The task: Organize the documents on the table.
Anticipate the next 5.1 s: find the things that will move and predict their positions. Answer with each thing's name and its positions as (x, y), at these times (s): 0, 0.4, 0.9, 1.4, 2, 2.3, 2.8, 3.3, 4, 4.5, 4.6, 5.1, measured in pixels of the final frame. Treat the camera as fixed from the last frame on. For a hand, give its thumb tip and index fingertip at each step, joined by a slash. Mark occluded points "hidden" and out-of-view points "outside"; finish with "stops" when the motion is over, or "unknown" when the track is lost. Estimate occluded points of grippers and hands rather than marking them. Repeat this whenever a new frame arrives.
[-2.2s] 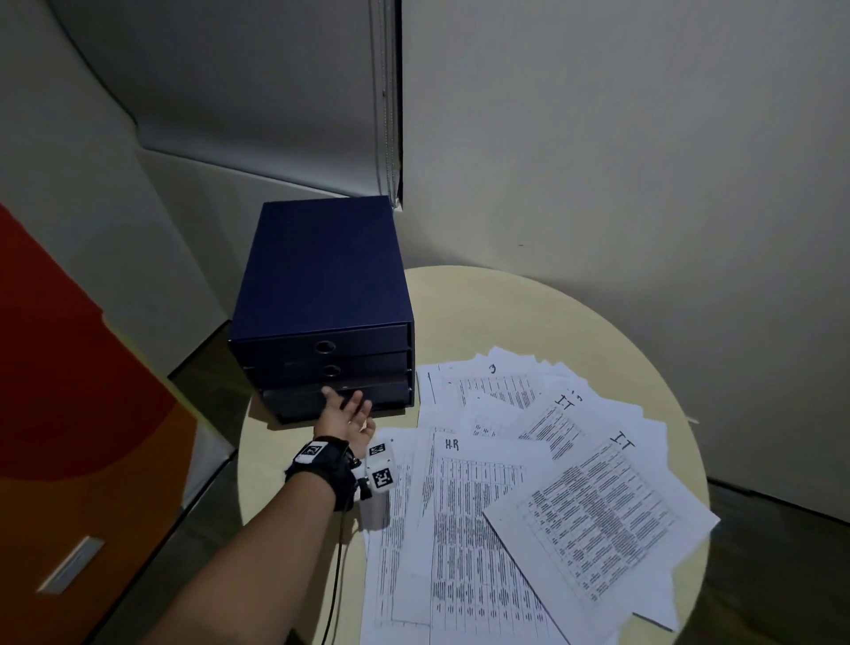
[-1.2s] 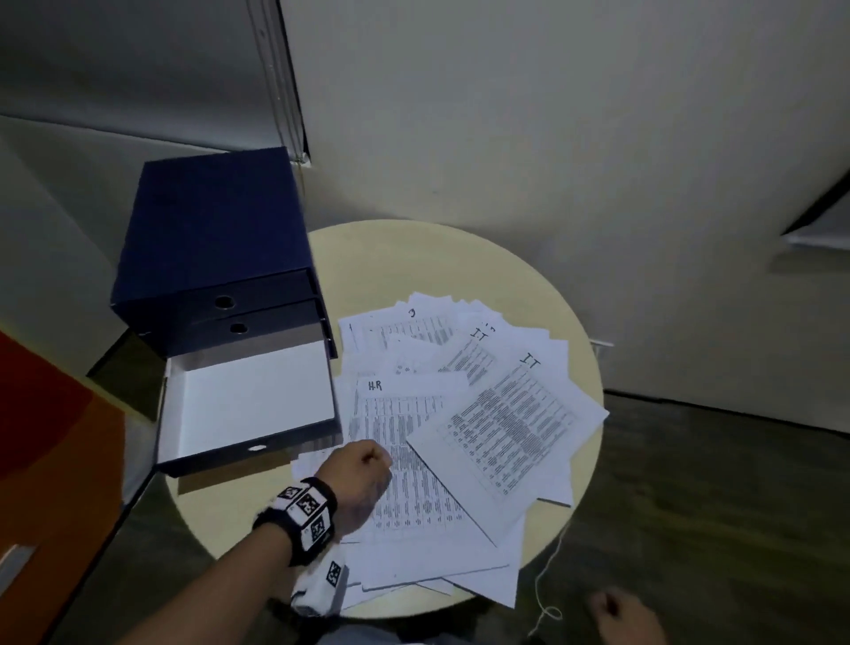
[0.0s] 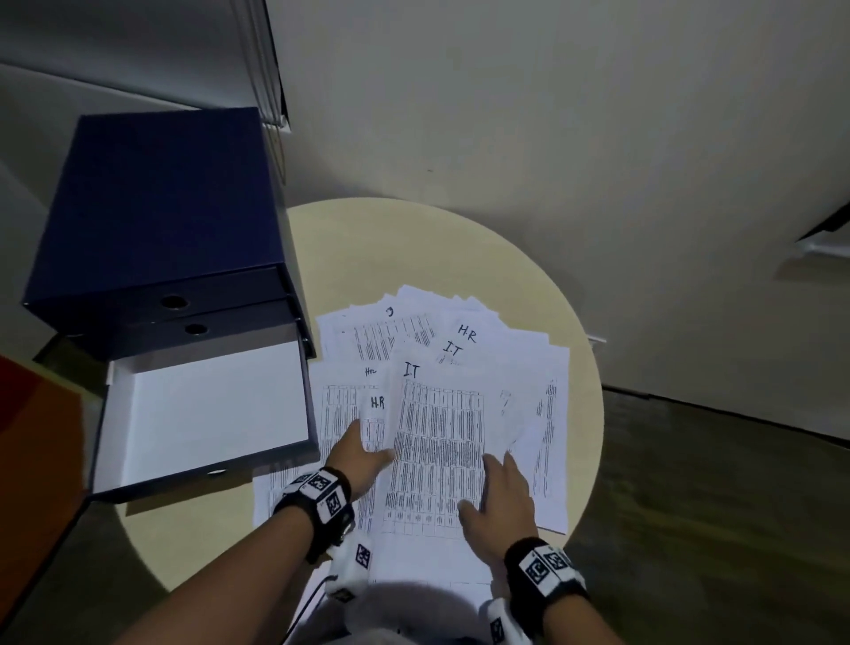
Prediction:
stack of printed documents: (436, 459) (468, 402) (475, 375) (462, 428) (468, 414) (478, 449) (483, 474) (484, 478) (482, 478) (460, 415) (453, 418) (435, 443)
left hand: (393, 447)/(379, 428) (400, 399)/(396, 400) (397, 393)/(391, 355) (406, 429)/(408, 428) (407, 420)/(402, 437) (375, 453)/(349, 434) (369, 480)/(334, 439) (350, 493)/(342, 430) (333, 430)/(368, 405) (372, 383)/(358, 327) (377, 402)/(344, 352) (392, 448)/(382, 446)
right hand: (463, 497)/(492, 451) (497, 445)/(538, 415) (502, 420)/(503, 427) (497, 446)/(506, 451) (500, 451)/(500, 469) (520, 484)/(519, 494) (515, 520)/(522, 527) (513, 516)/(522, 526) (513, 520)/(529, 523) (497, 486)/(504, 464) (494, 474)/(526, 430) (481, 462)/(487, 443)

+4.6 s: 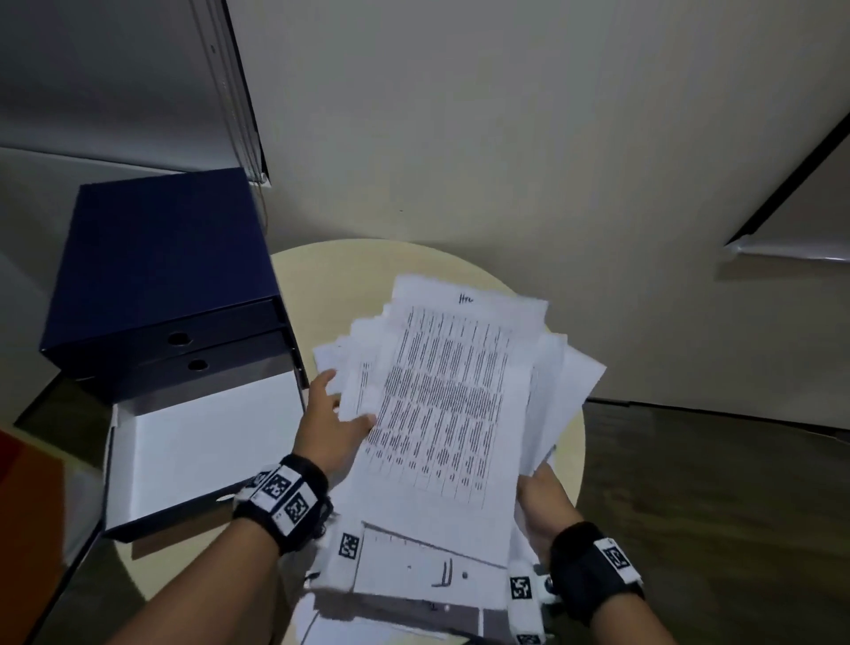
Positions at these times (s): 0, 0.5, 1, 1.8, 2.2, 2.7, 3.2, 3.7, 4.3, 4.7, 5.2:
stack of printed documents: (445, 426) (430, 452) (405, 478) (403, 478) (402, 482) (395, 478) (428, 491) (404, 485) (424, 477) (438, 459) (462, 360)
left hand: (374, 412)/(340, 370) (391, 454)/(382, 455) (351, 488)/(336, 476) (351, 490)/(332, 485) (350, 489)/(327, 484) (349, 490)/(319, 487) (369, 479)/(330, 486) (361, 500)/(342, 485) (377, 485)/(350, 479) (362, 472)/(356, 456) (384, 384)/(388, 398)
right hand: (487, 469)/(512, 428) (474, 460)/(479, 445) (509, 463)/(534, 455) (528, 473)/(550, 475) (605, 460)/(607, 454) (668, 421)/(671, 413) (527, 500)/(526, 501) (637, 398)/(634, 392) (486, 467)/(483, 470) (494, 494)/(504, 467) (506, 418)/(528, 385)

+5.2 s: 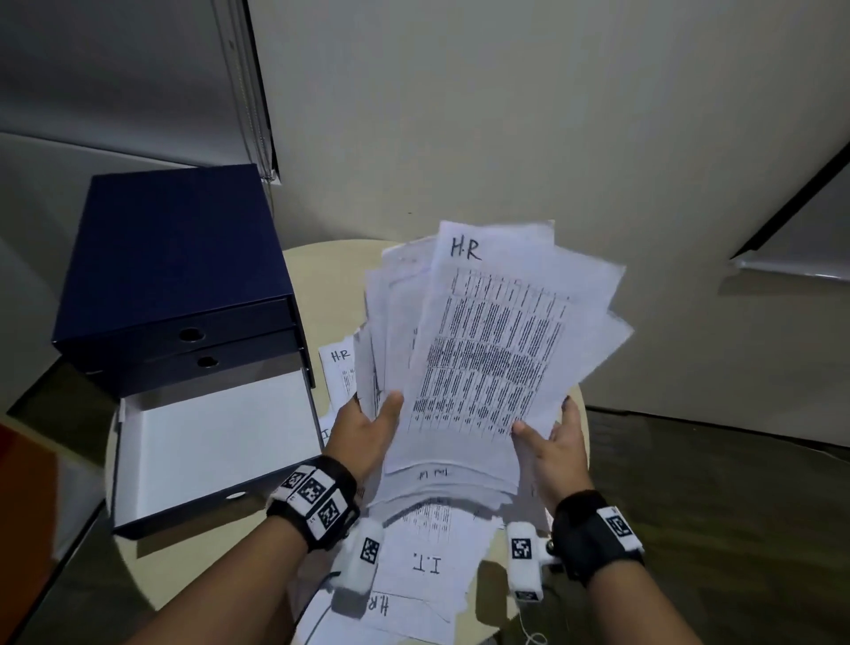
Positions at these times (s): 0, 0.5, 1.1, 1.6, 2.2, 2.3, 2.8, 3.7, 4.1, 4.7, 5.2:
stack of printed documents: (475, 366) (468, 413) (473, 416) (540, 432) (485, 501) (486, 503) (481, 509) (478, 520) (476, 521) (475, 552) (451, 515)
left hand: (400, 387)/(400, 401) (413, 434)/(395, 412) (406, 441)/(396, 413) (386, 483)/(362, 451) (378, 496)/(355, 445) (382, 490)/(352, 448) (359, 406)/(386, 379) (381, 460)/(350, 448) (384, 424)/(380, 423) (370, 357)/(355, 340) (404, 492)/(397, 466)
right hand: (517, 425)/(539, 393) (498, 456)/(503, 426) (510, 466)/(507, 443) (570, 459)/(576, 463) (525, 517)/(532, 521) (523, 518)/(533, 522) (514, 522)/(539, 525) (507, 530)/(532, 513) (509, 526)/(533, 515) (511, 514)/(538, 515) (515, 473)/(524, 482)

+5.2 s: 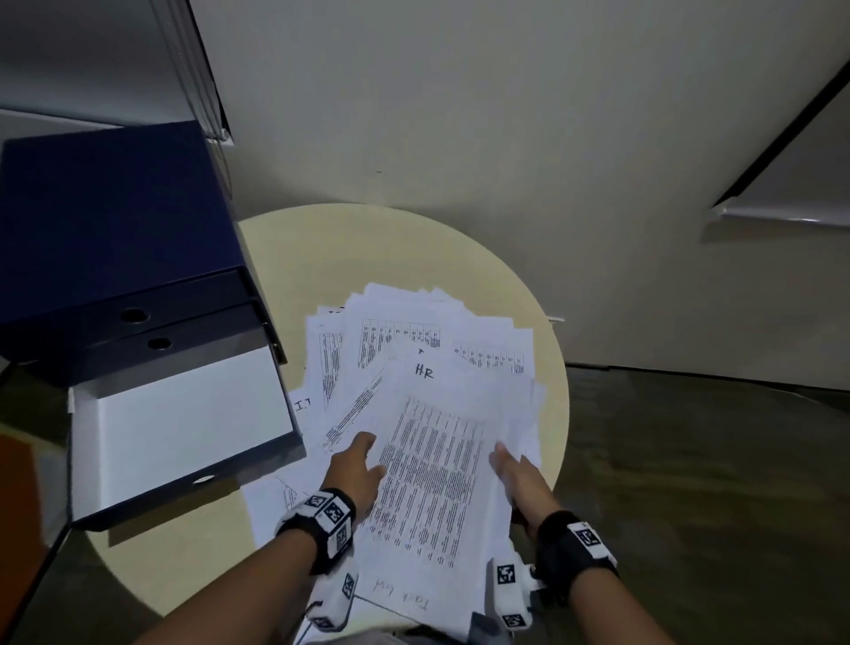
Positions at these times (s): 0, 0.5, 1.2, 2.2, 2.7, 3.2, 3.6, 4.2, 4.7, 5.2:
stack of printed documents: (430, 481) (419, 455) (384, 484) (375, 484) (395, 471) (397, 474) (398, 472) (409, 470) (427, 438) (455, 387)
left hand: (381, 463)/(374, 437) (367, 433)/(348, 417) (329, 472)/(326, 456) (323, 467)/(306, 453) (342, 464)/(301, 451) (340, 483)/(318, 457) (339, 482)/(314, 455) (332, 447)/(300, 443) (365, 451)/(358, 413) (382, 393)/(365, 349)
right hand: (492, 437)/(503, 443) (477, 446)/(474, 417) (473, 437)/(478, 454) (593, 345)/(583, 334) (443, 439)/(448, 438) (501, 432)/(516, 438) (601, 412)/(601, 404) (451, 486)/(454, 478) (478, 455)/(492, 443) (491, 429)/(492, 408)

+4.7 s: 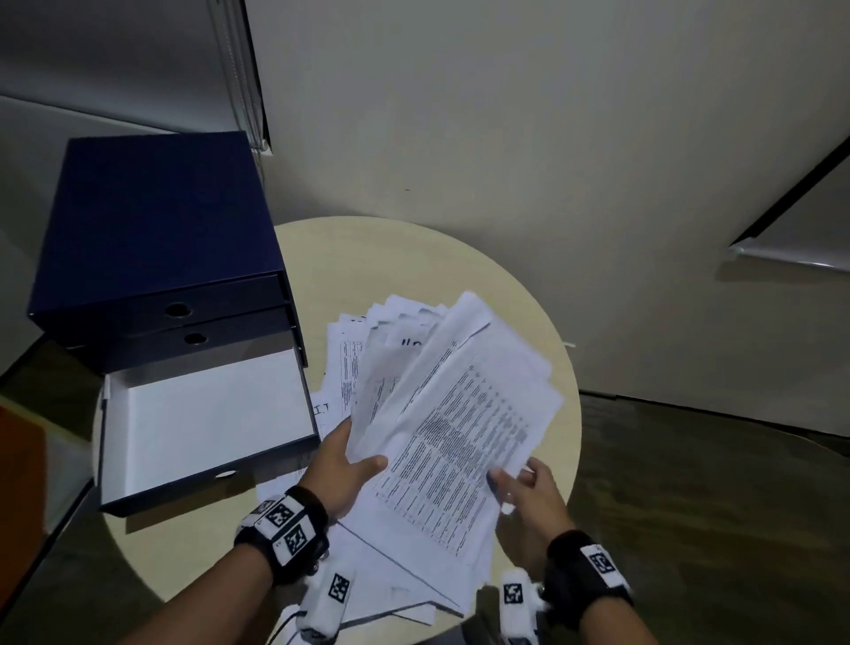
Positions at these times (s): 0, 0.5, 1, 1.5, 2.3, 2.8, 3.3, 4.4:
stack of printed documents: (445, 450) (478, 401) (514, 418) (493, 488) (486, 491) (476, 526) (460, 491) (471, 501)
left hand: (385, 458)/(380, 419) (408, 402)/(394, 358) (406, 421)/(392, 385) (372, 469)/(342, 445) (379, 405)/(378, 378) (384, 325)/(382, 311) (371, 485)/(368, 453) (368, 455)/(381, 453)
right hand: (494, 471)/(508, 461) (510, 446)/(511, 425) (539, 422)/(544, 424) (531, 505)/(530, 508) (522, 501)/(528, 504) (526, 511)/(529, 518) (541, 514)/(539, 509) (539, 507)/(551, 495)

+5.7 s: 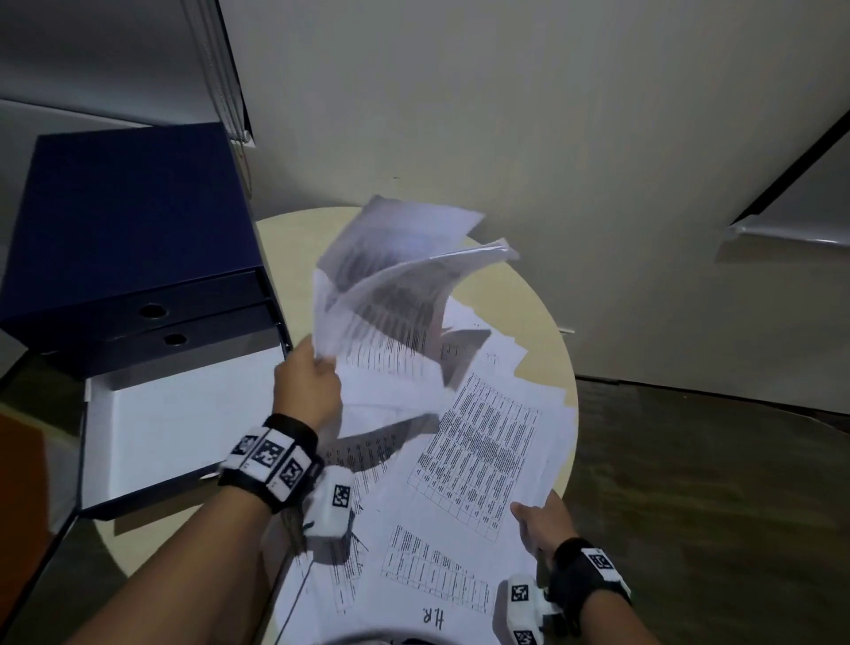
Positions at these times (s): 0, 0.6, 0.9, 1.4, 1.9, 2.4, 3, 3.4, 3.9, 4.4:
stack of printed documents: (471, 472) (477, 486) (511, 478) (495, 486) (492, 487) (479, 474) (497, 501) (495, 500) (492, 503) (453, 432)
left hand: (323, 357)/(336, 349) (400, 476)/(396, 482) (332, 482)/(282, 467) (351, 494)/(310, 464) (376, 413)/(377, 380) (429, 392)/(406, 358) (362, 415)/(315, 386) (381, 394)/(352, 392) (375, 381)/(374, 379) (382, 416)/(376, 392)
right hand: (517, 513)/(520, 499) (517, 503)/(523, 481) (553, 503)/(557, 476) (536, 512)/(540, 492) (538, 509)/(544, 478) (573, 466)/(531, 469) (554, 508)/(546, 473) (555, 504)/(542, 469) (551, 511)/(539, 478) (526, 467)/(515, 482)

